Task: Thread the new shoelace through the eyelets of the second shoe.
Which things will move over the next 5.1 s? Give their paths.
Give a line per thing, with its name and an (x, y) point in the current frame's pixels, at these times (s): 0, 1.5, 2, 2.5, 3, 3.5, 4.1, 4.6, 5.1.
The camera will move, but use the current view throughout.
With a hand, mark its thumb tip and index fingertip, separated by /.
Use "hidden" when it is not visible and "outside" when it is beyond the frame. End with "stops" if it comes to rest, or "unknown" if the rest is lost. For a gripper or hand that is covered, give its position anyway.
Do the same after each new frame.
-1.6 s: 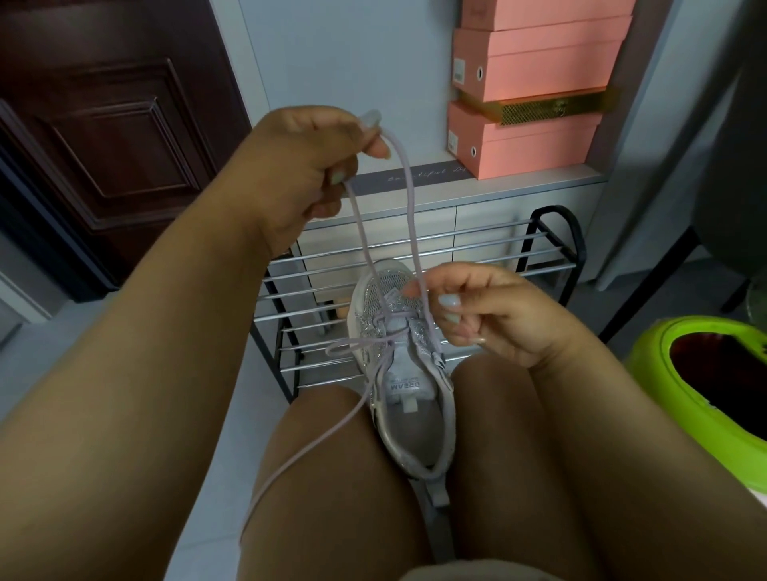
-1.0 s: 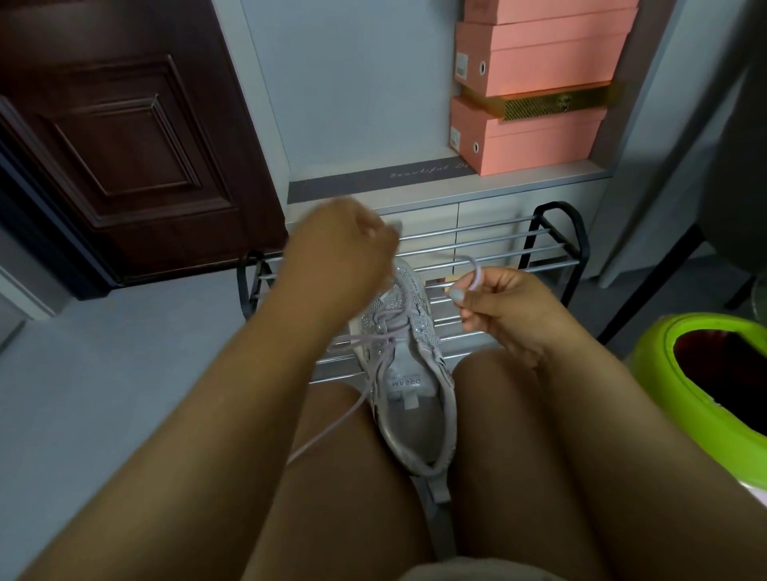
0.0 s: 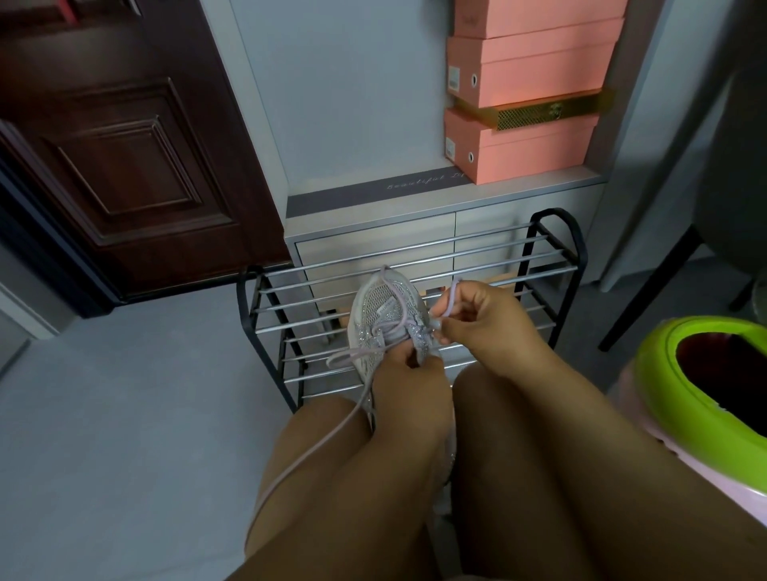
light gray mesh sneaker: (399, 347) (411, 356) (411, 362) (421, 363) (424, 366) (429, 367) (430, 367) (429, 369) (414, 375)
pale lilac shoelace: (395, 325) (407, 326) (408, 325) (409, 322) (408, 322) (414, 324) (415, 324) (415, 326) (408, 336)
left hand: (434, 346)/(446, 340) (411, 335)/(419, 341) (427, 382)/(431, 405) (413, 337)/(430, 347) (426, 350)/(435, 360) (436, 359)/(414, 396) (432, 377)/(429, 397) (435, 351)/(412, 387) (401, 367)/(401, 396)
right hand: (436, 325)/(436, 317) (432, 365)/(418, 335) (443, 364)/(429, 324) (446, 370)/(427, 328) (440, 367)/(431, 330) (439, 366)/(425, 328) (445, 366)/(434, 329) (447, 368)/(440, 331) (442, 365)/(447, 332)

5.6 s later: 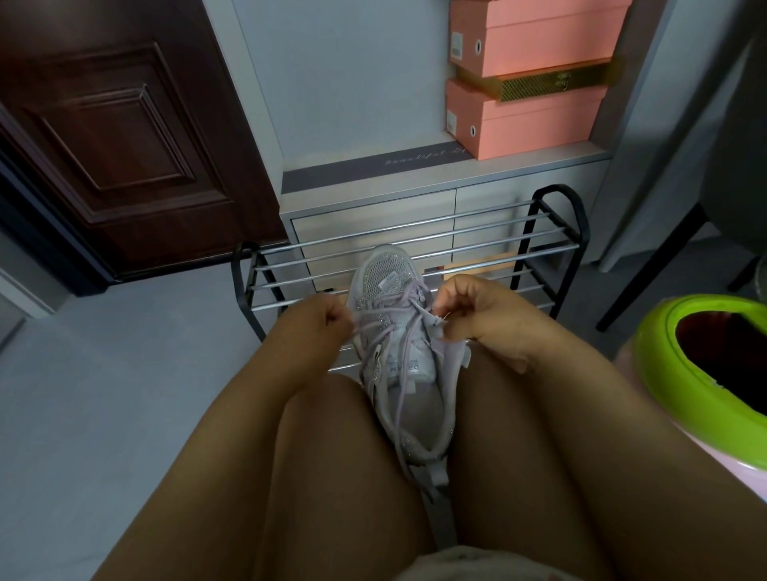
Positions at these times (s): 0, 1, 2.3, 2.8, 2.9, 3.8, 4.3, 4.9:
light gray mesh sneaker: (407, 352) (404, 350) (410, 359) (398, 324) (401, 323) (409, 343) (411, 333) (419, 339)
pale lilac shoelace: (400, 311) (394, 306) (420, 289) (407, 303) stops
left hand: (354, 312)/(352, 332) (375, 326)/(363, 352) (433, 209)/(449, 195) (461, 333)/(444, 353) (444, 335)/(440, 345) (424, 358)/(431, 331) (419, 330)/(432, 331) (422, 338)/(434, 344)
right hand: (438, 339)/(434, 314) (423, 333)/(418, 315) (417, 308)/(421, 319) (449, 291)/(449, 282) (447, 295)/(453, 287) (428, 328)/(435, 305) (424, 307)/(439, 305) (445, 342)/(427, 306)

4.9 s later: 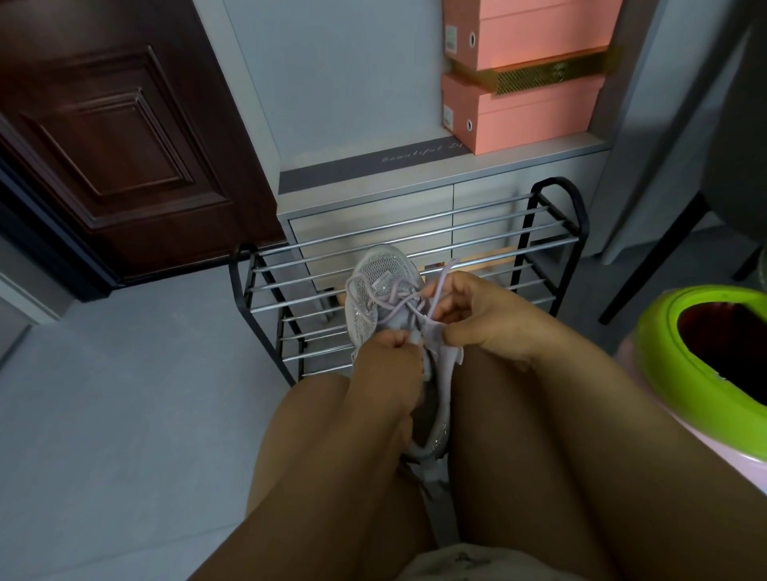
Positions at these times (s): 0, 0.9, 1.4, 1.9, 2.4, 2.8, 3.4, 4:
light gray mesh sneaker: (413, 339) (410, 332) (408, 328) (408, 348) (413, 339) (413, 341) (408, 352) (386, 368)
pale lilac shoelace: (404, 302) (406, 299) (402, 302) (407, 302) (401, 303) (402, 303) (403, 300) (363, 274)
left hand: (418, 337)/(430, 343) (437, 351)/(447, 372) (424, 321)/(417, 327) (437, 421)/(441, 434) (410, 340)/(399, 334) (391, 351)/(382, 337) (389, 325)/(392, 319) (303, 209)/(294, 206)
right hand: (442, 340)/(422, 304) (448, 342)/(431, 310) (440, 348)/(428, 312) (444, 346)/(432, 311) (441, 343)/(430, 313) (445, 341)/(430, 311) (443, 336)/(426, 292) (354, 350)/(356, 351)

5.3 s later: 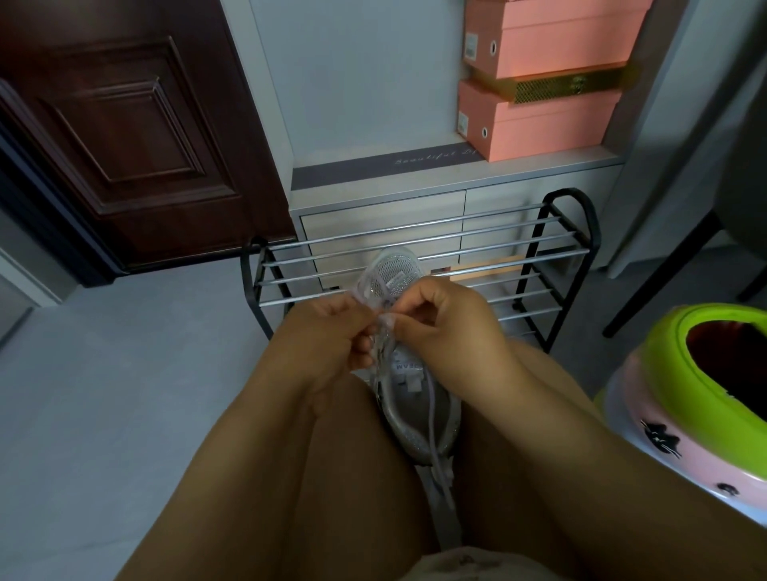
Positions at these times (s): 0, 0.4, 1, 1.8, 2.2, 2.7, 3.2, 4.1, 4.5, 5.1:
light gray mesh sneaker: (401, 359) (387, 350) (386, 349) (388, 350) (385, 350) (394, 365) (394, 365) (388, 348) stops
pale lilac shoelace: (383, 305) (346, 276) (351, 321) (383, 318) (381, 318) (384, 320) (357, 308) (381, 293) (381, 296) (378, 301)
left hand: (373, 304)/(386, 318) (227, 225)/(241, 222) (185, 274)/(196, 268) (366, 343)/(369, 345) (362, 344)/(365, 343) (372, 345)/(372, 337) (340, 278)/(356, 278) (353, 317)/(359, 309) (362, 322)/(368, 312) (379, 336)/(379, 330)
right hand: (381, 312)/(393, 320) (378, 335)/(392, 312) (376, 353)/(383, 316) (377, 351)/(388, 313) (378, 349)/(386, 315) (391, 295)/(375, 312) (357, 326)/(363, 348) (380, 343)/(400, 307) (381, 352)/(397, 307) (378, 349)/(389, 310)

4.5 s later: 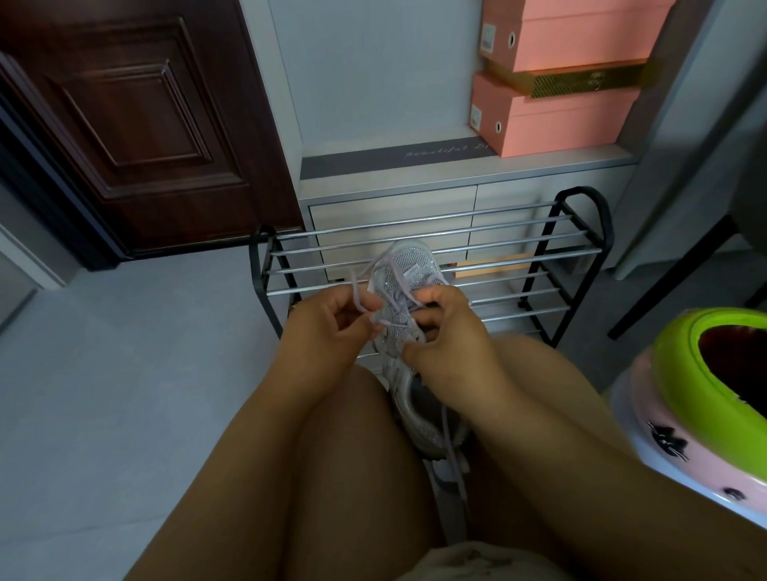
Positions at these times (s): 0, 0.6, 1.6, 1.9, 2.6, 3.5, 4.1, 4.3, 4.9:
light gray mesh sneaker: (404, 341) (401, 344) (410, 351) (413, 358) (422, 348) (417, 342) (415, 344) (423, 350) (404, 345)
pale lilac shoelace: (395, 287) (392, 293) (395, 295) (393, 300) (415, 302) (412, 304) (412, 302) (416, 302) (395, 297)
left hand: (375, 313)/(381, 304) (392, 328)/(392, 322) (404, 317)/(401, 319) (418, 321)/(419, 325) (389, 344)/(397, 319) (386, 347)/(394, 317) (395, 333)/(385, 302) (409, 309)/(402, 322) (352, 294)/(368, 306)
right hand: (393, 345)/(411, 299) (390, 341)/(403, 303) (412, 318)/(408, 309) (415, 318)/(407, 309) (456, 282)/(439, 287) (400, 434)/(396, 433) (408, 348)/(413, 367) (429, 282)/(409, 275) (377, 337)/(397, 313)

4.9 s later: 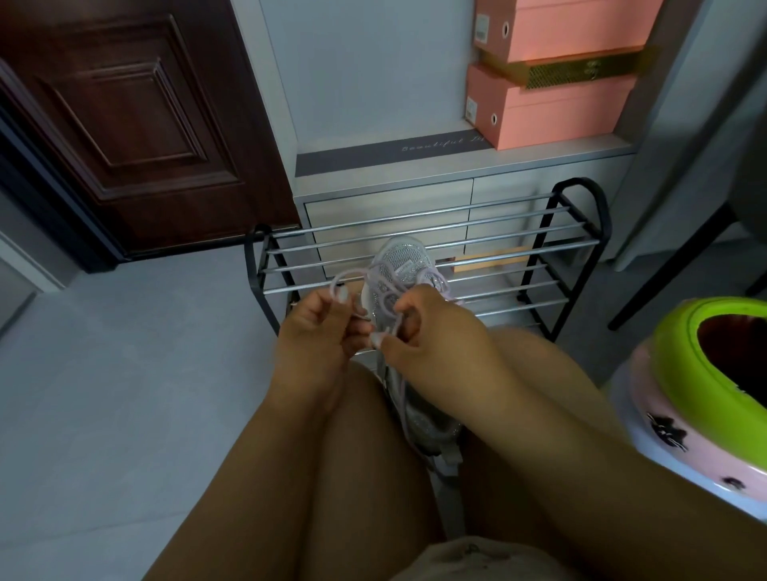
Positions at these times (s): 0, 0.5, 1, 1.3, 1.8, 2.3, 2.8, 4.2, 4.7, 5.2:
pale lilac shoelace: (389, 294) (383, 293) (385, 297) (393, 289) (386, 297) (389, 296) (389, 302) (406, 301) stops
left hand: (346, 291)/(362, 303) (379, 321)/(373, 307) (392, 315)/(390, 309) (392, 312)/(394, 324) (375, 313)/(390, 307) (384, 317)/(397, 320) (383, 318)/(385, 330) (395, 338)/(388, 333) (388, 337)/(383, 317) (384, 333)/(388, 321)
right hand: (371, 334)/(391, 310) (394, 338)/(396, 307) (389, 337)/(389, 309) (392, 337)/(395, 329) (391, 339)/(392, 317) (399, 345)/(403, 309) (390, 346)/(402, 311) (405, 348)/(415, 348) (407, 440)/(459, 446) (392, 360)/(391, 376)

